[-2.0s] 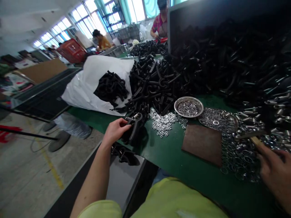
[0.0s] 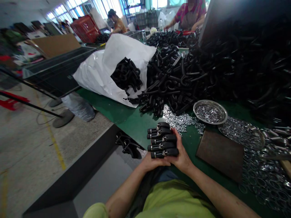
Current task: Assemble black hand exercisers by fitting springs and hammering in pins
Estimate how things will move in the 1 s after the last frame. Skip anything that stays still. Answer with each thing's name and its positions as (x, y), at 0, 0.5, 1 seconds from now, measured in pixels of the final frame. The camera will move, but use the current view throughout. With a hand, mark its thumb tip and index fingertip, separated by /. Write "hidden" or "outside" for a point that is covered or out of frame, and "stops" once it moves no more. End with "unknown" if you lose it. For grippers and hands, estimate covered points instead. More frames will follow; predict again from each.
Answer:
left hand: (169, 166)/(168, 155) (167, 164)/(164, 149) unknown
right hand: (162, 157)/(175, 129) (163, 163)/(175, 131) (149, 167)/(149, 137)

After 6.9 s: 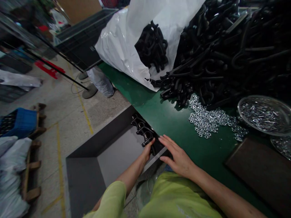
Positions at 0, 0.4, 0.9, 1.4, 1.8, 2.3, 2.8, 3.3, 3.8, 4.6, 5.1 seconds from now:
stack of black hand exercisers: (149, 137) (150, 138) (144, 131) hidden hidden hidden hidden hidden hidden (178, 164) (178, 164)
black slotted exerciser handle: hidden hidden hidden hidden hidden hidden hidden hidden outside (238, 146) (228, 129)
left hand: (154, 140)/(157, 141) (155, 141)/(158, 144) (159, 140)/(157, 134) (194, 138)/(193, 133) outside outside outside outside outside (258, 152)/(245, 143) (223, 129)/(230, 126)
right hand: (164, 156)/(160, 139) (160, 153)/(155, 139) (167, 159)/(165, 143) outside/(281, 193) outside outside outside outside unknown

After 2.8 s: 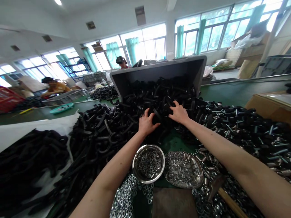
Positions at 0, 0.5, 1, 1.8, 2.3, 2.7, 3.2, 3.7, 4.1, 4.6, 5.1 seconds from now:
black slotted exerciser handle: hidden hidden (164, 139) outside (133, 203) (128, 202) outside outside outside outside outside
steel coil spring: hidden hidden hidden hidden (197, 179) outside outside outside outside outside outside
left hand: (160, 125)/(155, 115) (162, 138)/(161, 129) (166, 145)/(165, 133) outside (128, 210)/(135, 196) (133, 209)/(133, 201) outside outside outside outside outside
right hand: (170, 115)/(169, 110) (168, 136)/(169, 131) (182, 119)/(185, 122) (194, 164)/(187, 162) (194, 186)/(189, 169) outside outside outside outside (172, 197)/(171, 196) outside

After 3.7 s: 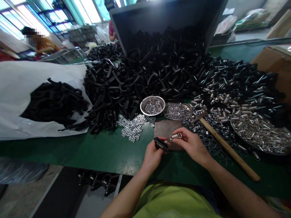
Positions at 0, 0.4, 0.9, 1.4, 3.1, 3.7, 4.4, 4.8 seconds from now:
black slotted exerciser handle: (161, 145) (165, 150) (164, 156) (158, 146) (160, 143) (159, 139) (162, 137) (165, 139)
steel coil spring: (176, 136) (173, 142) (165, 139) (158, 132) (153, 127) (154, 127) (165, 130) (170, 132)
adjusting screw with black knob: hidden hidden hidden hidden (167, 132) (165, 136) (166, 138) (167, 142)
left hand: (168, 143)/(167, 141) (177, 149)/(172, 148) (172, 150)/(168, 152) (157, 132)/(166, 141) (156, 130)/(159, 135) (157, 132)/(159, 135) (170, 142)/(162, 133) (169, 147)/(164, 134)
right hand: (172, 140)/(173, 136) (173, 143)/(169, 141) (169, 120)/(168, 120) (167, 123)/(167, 125) (172, 132)/(165, 130) (165, 135)/(161, 131) (163, 127)/(167, 133) (154, 105)/(154, 107)

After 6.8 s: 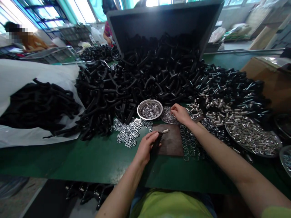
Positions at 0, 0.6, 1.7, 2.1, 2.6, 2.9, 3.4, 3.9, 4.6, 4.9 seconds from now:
wooden-handled hammer: (217, 147) (217, 147) (216, 142) (208, 140) (189, 153) (227, 146) (218, 143) stops
black slotted exerciser handle: (156, 143) (160, 148) (164, 145) (163, 145) (163, 145) (163, 143) (176, 144) (180, 148) (173, 151) (175, 162)
steel coil spring: (165, 131) (161, 131) (169, 137) (169, 137) (168, 137) (168, 137) (176, 128) (177, 132) (170, 131) (170, 138)
black hooked exerciser handle: hidden hidden hidden hidden hidden hidden hidden (116, 106) (143, 137) (159, 150)
adjusting screw with black knob: hidden (155, 138) (165, 147) (166, 148) (166, 148) (165, 145) (181, 137) hidden hidden hidden
left hand: (158, 134)/(159, 133) (153, 135)/(161, 138) (167, 154)/(162, 140) (167, 154)/(162, 140) (167, 153)/(161, 141) (167, 150)/(159, 139) (152, 128)/(151, 121) (119, 109)/(116, 103) (144, 135)/(147, 125) (177, 162)/(166, 138)
right hand: (172, 111)/(170, 111) (166, 138)/(165, 140) (206, 137)/(212, 135) (202, 137)/(198, 128) (188, 148)/(181, 138) (214, 135)/(213, 126) (172, 136)/(170, 133) (176, 138)/(174, 138) (174, 138)/(170, 137) (175, 145)/(172, 150)

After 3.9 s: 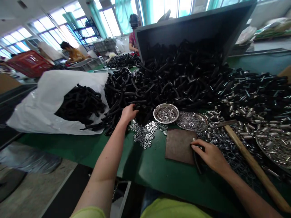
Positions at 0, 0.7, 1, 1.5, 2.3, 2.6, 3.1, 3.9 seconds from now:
black slotted exerciser handle: (197, 157) (190, 159) (193, 171) (187, 166) (186, 175) (185, 161) stops
steel coil spring: (194, 140) (188, 138) (188, 145) (182, 144) (184, 154) (182, 149) (180, 143) (180, 143)
black hooked exerciser handle: (135, 108) (159, 140) (175, 155) (172, 152) (175, 158) (172, 152) stops
left hand: (138, 111)/(136, 106) (162, 138)/(165, 128) (197, 170)/(184, 144) (187, 157)/(175, 136) (188, 169)/(181, 145) (179, 140)/(177, 131) (168, 114)/(168, 113) (169, 114)/(169, 113)
right hand: (194, 145)/(191, 145) (193, 145)/(188, 144) (194, 152)/(191, 157) (194, 154)/(191, 153) (181, 153)/(181, 154) (181, 139)/(185, 141) (171, 112)/(170, 114) (182, 134)/(182, 136)

